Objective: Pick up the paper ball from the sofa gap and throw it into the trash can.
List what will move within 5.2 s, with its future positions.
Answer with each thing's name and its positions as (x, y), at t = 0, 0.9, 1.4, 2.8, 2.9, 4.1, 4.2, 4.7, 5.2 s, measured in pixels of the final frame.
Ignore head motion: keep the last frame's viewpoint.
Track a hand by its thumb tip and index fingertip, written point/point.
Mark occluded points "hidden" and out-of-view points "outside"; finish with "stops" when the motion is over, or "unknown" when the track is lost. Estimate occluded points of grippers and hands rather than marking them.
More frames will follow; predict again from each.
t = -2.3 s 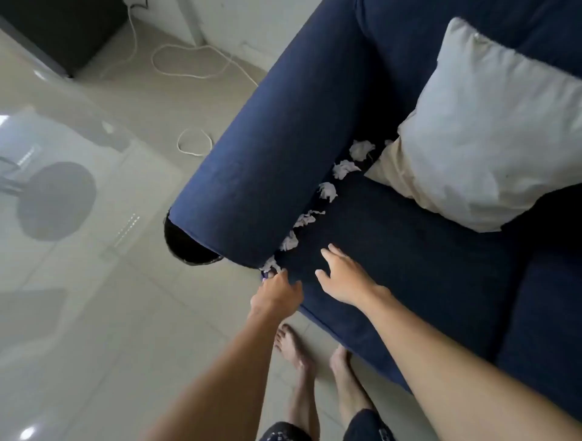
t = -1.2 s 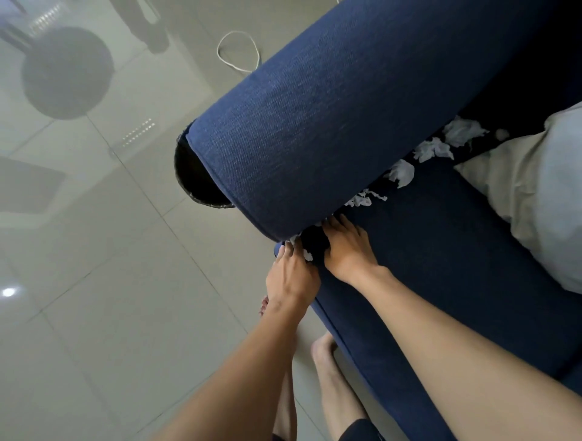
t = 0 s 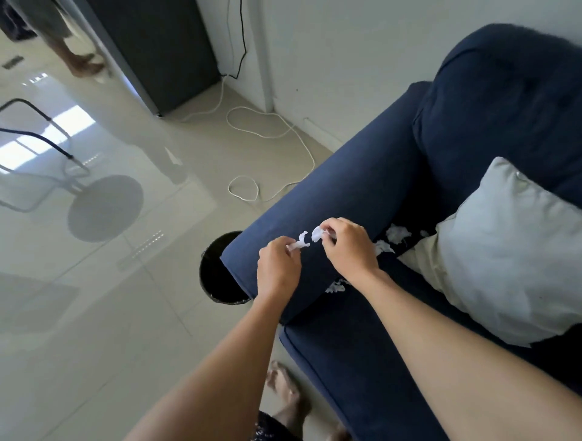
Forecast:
small crumpled white paper: (299, 242) (191, 230) (205, 246) hidden hidden hidden hidden hidden hidden
crumpled white paper ball: (319, 234) (212, 219) (222, 244) stops
ragged white paper wad: (336, 287) (336, 287) (336, 287) (336, 287) (336, 287) (340, 282) (340, 282) (341, 283) (347, 283)
crumpled white paper ball: (361, 265) (361, 265) (361, 265) (361, 265) (361, 265) (361, 263) (363, 262) (369, 268) (374, 270)
left hand: (291, 245)/(299, 248) (180, 232)/(186, 230) (193, 239)/(191, 235) (366, 295)/(354, 285) (364, 297)/(352, 288) (347, 294)/(339, 281) (348, 293)/(338, 281) (352, 294)/(339, 284) (351, 299)/(348, 298)
right hand: (328, 232)/(322, 230) (214, 214)/(212, 216) (224, 219)/(221, 219) (394, 298)/(394, 284) (393, 297)/(393, 284) (362, 284)/(361, 263) (364, 283)/(364, 263) (369, 287)/(369, 269) (377, 286)/(375, 271)

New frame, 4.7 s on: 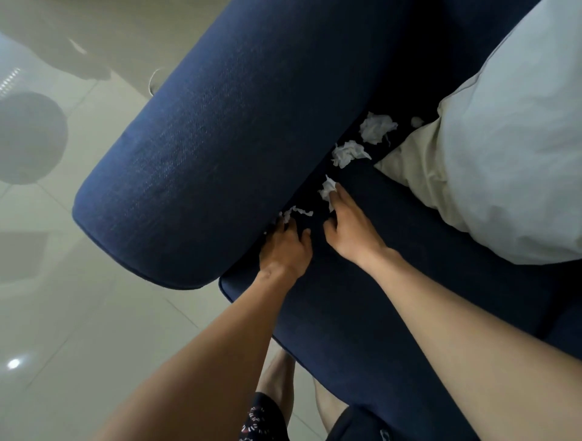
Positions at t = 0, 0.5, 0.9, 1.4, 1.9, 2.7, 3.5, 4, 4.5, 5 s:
ragged white paper wad: (292, 214) (294, 217) (317, 170) outside outside (43, 192) hidden hidden hidden hidden
crumpled white paper ball: (328, 189) (334, 193) (369, 136) outside outside (56, 181) hidden hidden hidden hidden
left hand: (307, 228)/(292, 214) (301, 240)/(299, 237) (281, 178)/(301, 171) outside outside/(2, 86) (15, 142)/(33, 160) (264, 58)/(250, 70) (377, 156)/(359, 146) (362, 167)/(363, 142) (360, 166)/(351, 145)
right hand: (329, 218)/(330, 190) (339, 217)/(337, 194) (379, 142)/(365, 133) outside (30, 34)/(35, 41) (64, 116)/(70, 110) (334, 64)/(345, 25) (411, 149)/(414, 131) (384, 131)/(380, 121) (368, 139)/(371, 120)

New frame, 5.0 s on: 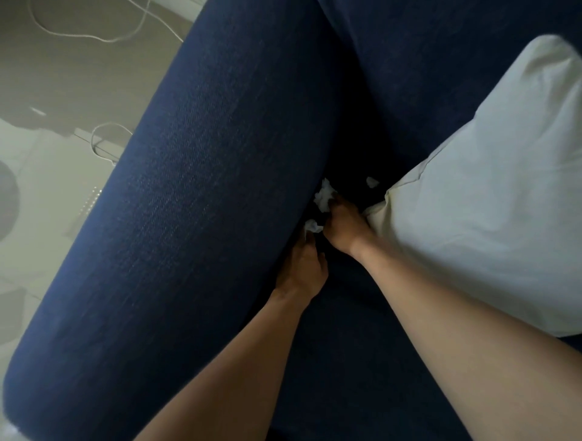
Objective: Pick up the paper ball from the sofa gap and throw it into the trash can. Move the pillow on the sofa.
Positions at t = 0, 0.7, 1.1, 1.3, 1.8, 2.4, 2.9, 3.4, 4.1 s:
crumpled white paper ball: (313, 227) (307, 226) (223, 216) (128, 176) outside (21, 290) (18, 297) hidden hidden
large crumpled white paper ball: (325, 195) (350, 226) (292, 238) (142, 183) outside outside outside hidden hidden
left hand: (321, 247)/(309, 220) (305, 274)/(307, 264) (151, 334)/(188, 320) (2, 276)/(39, 292) outside outside outside outside unknown
right hand: (325, 219)/(325, 192) (382, 240)/(360, 223) (345, 261)/(323, 214) (181, 195)/(173, 160) outside outside outside outside unknown

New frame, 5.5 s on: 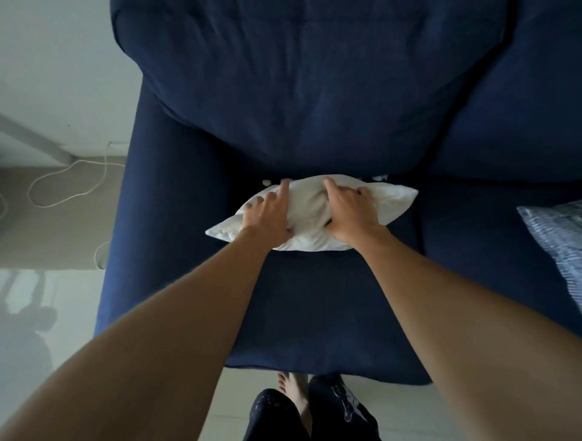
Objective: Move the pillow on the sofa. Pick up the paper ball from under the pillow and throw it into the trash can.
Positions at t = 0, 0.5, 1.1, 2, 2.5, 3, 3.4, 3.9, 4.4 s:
white pillow: (311, 213) (326, 286) (325, 275) (323, 295) stops
tiny white paper ball: (266, 183) (266, 183) (266, 183) (266, 183) (266, 183) (266, 183) (266, 183) (264, 183) (254, 189)
left hand: (290, 234)/(283, 186) (316, 284)/(296, 266) (302, 277)/(278, 262) (298, 229)/(281, 215) (276, 189)/(264, 178) (265, 196)/(262, 183) (268, 190)/(269, 181) (266, 190)/(266, 180) (250, 187)/(252, 184)
right hand: (332, 216)/(325, 182) (348, 271)/(356, 268) (348, 280)/(365, 275) (329, 235)/(353, 205) (294, 198)/(309, 174) (279, 200)/(280, 180) (277, 192)/(280, 178) (277, 193)/(284, 179) (281, 181)/(281, 180)

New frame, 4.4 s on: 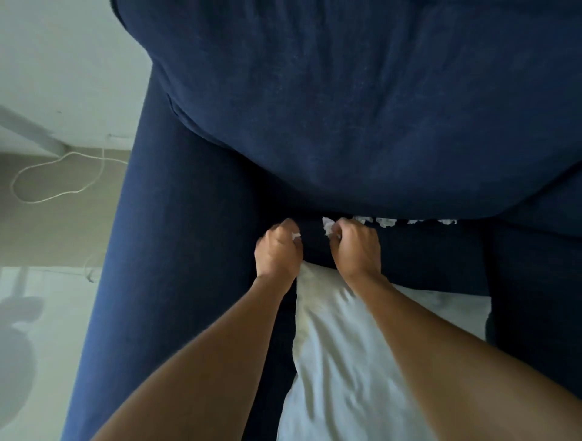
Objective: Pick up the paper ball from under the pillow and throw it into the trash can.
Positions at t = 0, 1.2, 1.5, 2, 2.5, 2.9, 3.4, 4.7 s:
tiny white paper ball: (296, 236) outside outside hidden hidden hidden hidden hidden
small white paper ball: (329, 226) (8, 416) (21, 437) hidden hidden hidden hidden hidden
left hand: (294, 236)/(296, 230) outside outside outside (210, 273)/(199, 246) (355, 266)/(338, 237) (373, 253)/(361, 231) (372, 235)/(367, 224)
right hand: (337, 230)/(335, 227) outside/(9, 414) outside/(27, 429) (10, 364)/(33, 322) (248, 267)/(268, 233) (382, 276)/(393, 247) (395, 256)/(402, 236) (391, 241)/(389, 230)

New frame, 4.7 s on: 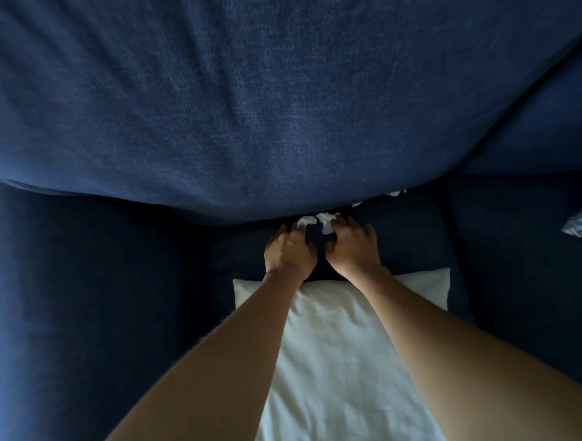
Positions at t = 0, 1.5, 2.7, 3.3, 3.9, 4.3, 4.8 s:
small white paper ball: (306, 221) outside hidden hidden hidden hidden hidden
small white paper ball: (326, 221) outside hidden hidden hidden hidden hidden
left hand: (308, 239)/(303, 225) outside outside (37, 411)/(49, 378) (353, 260)/(329, 235) (382, 231)/(367, 210) (379, 218)/(371, 193)
right hand: (332, 239)/(330, 225) outside outside (116, 376)/(126, 322) (409, 253)/(405, 227) (415, 230)/(409, 201) (397, 220)/(386, 187)

